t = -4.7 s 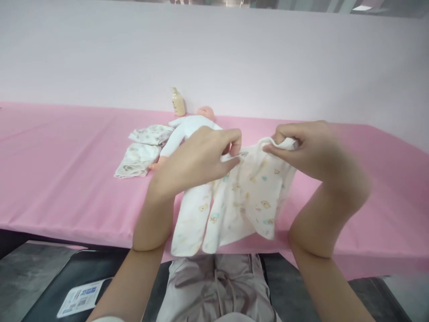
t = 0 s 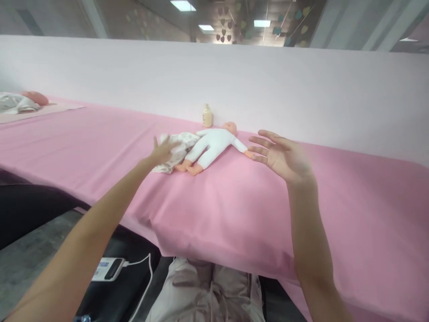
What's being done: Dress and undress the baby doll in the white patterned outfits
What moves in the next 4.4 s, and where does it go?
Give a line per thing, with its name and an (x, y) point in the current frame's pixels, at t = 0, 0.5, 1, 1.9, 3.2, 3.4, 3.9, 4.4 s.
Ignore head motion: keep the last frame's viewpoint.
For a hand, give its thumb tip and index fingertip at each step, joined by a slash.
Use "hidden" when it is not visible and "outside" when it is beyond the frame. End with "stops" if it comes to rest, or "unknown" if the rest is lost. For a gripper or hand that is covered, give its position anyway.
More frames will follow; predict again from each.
white baby shirt with green print: (188, 140) (192, 139) (192, 133) (337, 178) (329, 214) (328, 216) (332, 210) (248, 129)
left hand: (177, 150)/(180, 143) (185, 142)/(181, 143) (197, 138)/(188, 138) (317, 175)/(352, 166) (323, 284)/(346, 287) (297, 260)/(307, 259) (279, 211)/(282, 209) (259, 130)/(260, 124)
right hand: (270, 136)/(262, 134) (280, 132)/(277, 132) (310, 125)/(308, 126) unknown

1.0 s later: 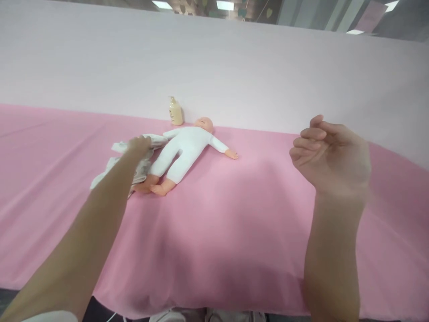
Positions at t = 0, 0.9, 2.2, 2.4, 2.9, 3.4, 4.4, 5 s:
white baby shirt with green print: (149, 142) (400, 219) (332, 222) (330, 222) (332, 213) (234, 140) (252, 189) (190, 198)

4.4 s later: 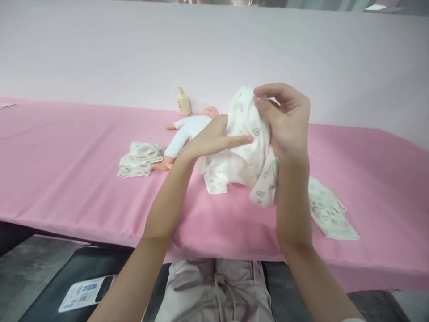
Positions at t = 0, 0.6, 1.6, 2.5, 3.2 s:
white baby shirt with green print: (247, 148) (203, 136) (214, 146) (240, 161) (236, 158)
left hand: (241, 120)/(237, 111) (198, 91)/(199, 93) (217, 111)/(215, 95) (234, 135)/(240, 125) unknown
right hand: (256, 101)/(254, 93) (221, 159)/(228, 157) (223, 142)/(223, 108) (249, 124)/(243, 125) (245, 127)/(243, 121)

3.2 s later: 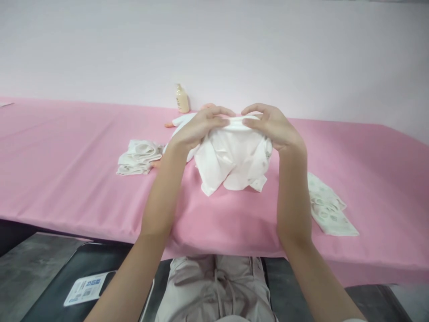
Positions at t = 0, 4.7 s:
baby doll: (184, 125) (192, 123)
white baby shirt with green print: (234, 155) (246, 159)

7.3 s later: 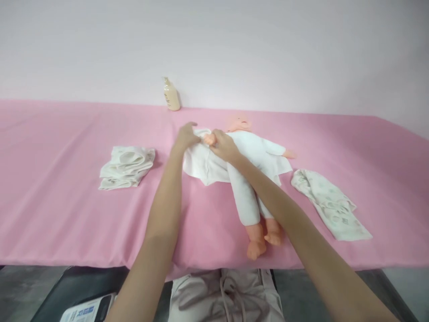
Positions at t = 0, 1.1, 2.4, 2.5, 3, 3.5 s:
baby doll: (249, 157) (249, 162) (238, 170) stops
white baby shirt with green print: (204, 162) (213, 162) (196, 160) (197, 160) (216, 165) (220, 165)
left hand: (199, 139)/(197, 122) (221, 136)/(217, 144) (238, 133)/(232, 138) (244, 135)/(241, 130) (233, 174)/(234, 148) (235, 158)/(225, 143)
right hand: (211, 143)/(211, 138) (259, 163)/(259, 158) (250, 172)/(246, 162) stops

